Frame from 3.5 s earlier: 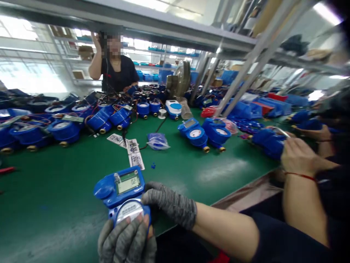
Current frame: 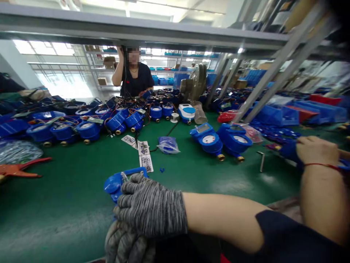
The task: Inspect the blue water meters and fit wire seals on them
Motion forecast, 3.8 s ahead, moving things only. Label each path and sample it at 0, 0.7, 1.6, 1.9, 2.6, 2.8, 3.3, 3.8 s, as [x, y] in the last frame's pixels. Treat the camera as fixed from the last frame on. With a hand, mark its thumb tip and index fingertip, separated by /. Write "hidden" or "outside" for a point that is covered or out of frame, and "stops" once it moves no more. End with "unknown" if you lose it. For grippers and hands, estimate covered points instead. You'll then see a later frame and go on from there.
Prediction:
blue water meter with LCD: [126, 191] [132, 200] [132, 195] [132, 195] [131, 192] [129, 197] [125, 190] [124, 188]
left hand: [151, 240]/[149, 228] [146, 230]/[150, 231] [138, 225]/[141, 225] [139, 224]/[143, 225] [139, 222]/[144, 223] [130, 225]/[126, 222] [111, 217]/[112, 201] [108, 194]/[107, 192]
right hand: [120, 225]/[122, 216] [169, 171]/[164, 170] [153, 178]/[149, 176] [155, 184]/[149, 181] [145, 175]/[146, 179] [155, 179]/[155, 182] [166, 170]/[165, 172] [158, 168]/[157, 169]

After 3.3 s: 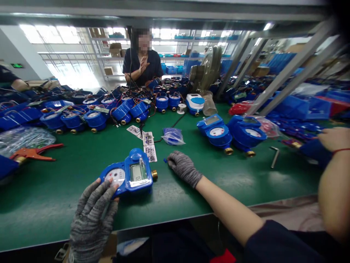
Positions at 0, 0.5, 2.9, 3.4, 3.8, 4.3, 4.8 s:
blue water meter with LCD: [129, 176] [127, 175] hidden outside [1, 199] stops
blue water meter with LCD: [215, 133] [215, 133] [207, 128] [183, 144] [158, 162] [115, 191] [118, 192]
left hand: [115, 199]/[116, 186] [112, 179]/[111, 177] unknown
right hand: [169, 160]/[168, 162] [161, 158]/[160, 158] [207, 123]/[209, 120] unknown

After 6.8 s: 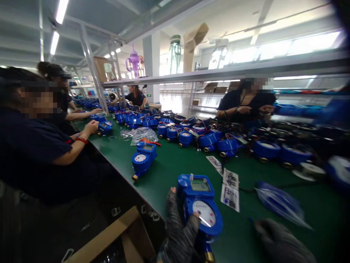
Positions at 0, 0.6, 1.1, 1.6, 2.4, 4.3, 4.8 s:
blue water meter with LCD: [199, 206] [199, 204] [194, 198] [192, 196] [193, 195] hidden [202, 203]
left hand: [192, 214]/[174, 191] [197, 230]/[199, 217] [195, 235]/[204, 231] [196, 236]/[202, 230] [196, 235]/[200, 229] unknown
right hand: [258, 228]/[257, 224] [250, 239]/[241, 236] [202, 198]/[199, 198] [191, 201]/[191, 208] [195, 207]/[189, 202] unknown

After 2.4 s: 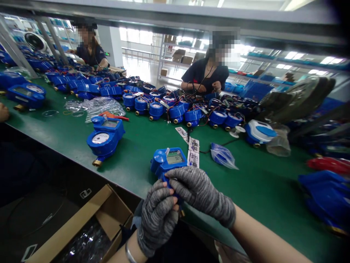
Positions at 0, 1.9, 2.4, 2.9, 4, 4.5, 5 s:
blue water meter with LCD: [168, 169] hidden [177, 175] [178, 174] [176, 166] [178, 166] [173, 166]

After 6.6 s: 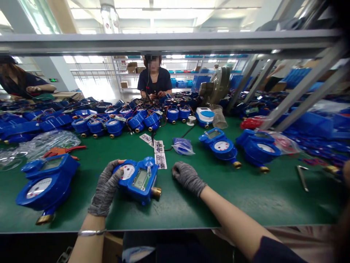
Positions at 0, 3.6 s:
blue water meter with LCD: [48, 183] outside
blue water meter with LCD: [137, 179] [51, 173]
left hand: [123, 168]/[123, 162] [21, 188]/outside
right hand: [174, 170]/[174, 172] [44, 170]/[72, 155]

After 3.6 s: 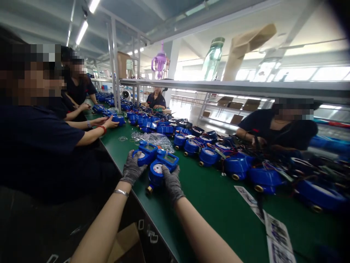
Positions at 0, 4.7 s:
left hand: [145, 165]/[140, 154] outside

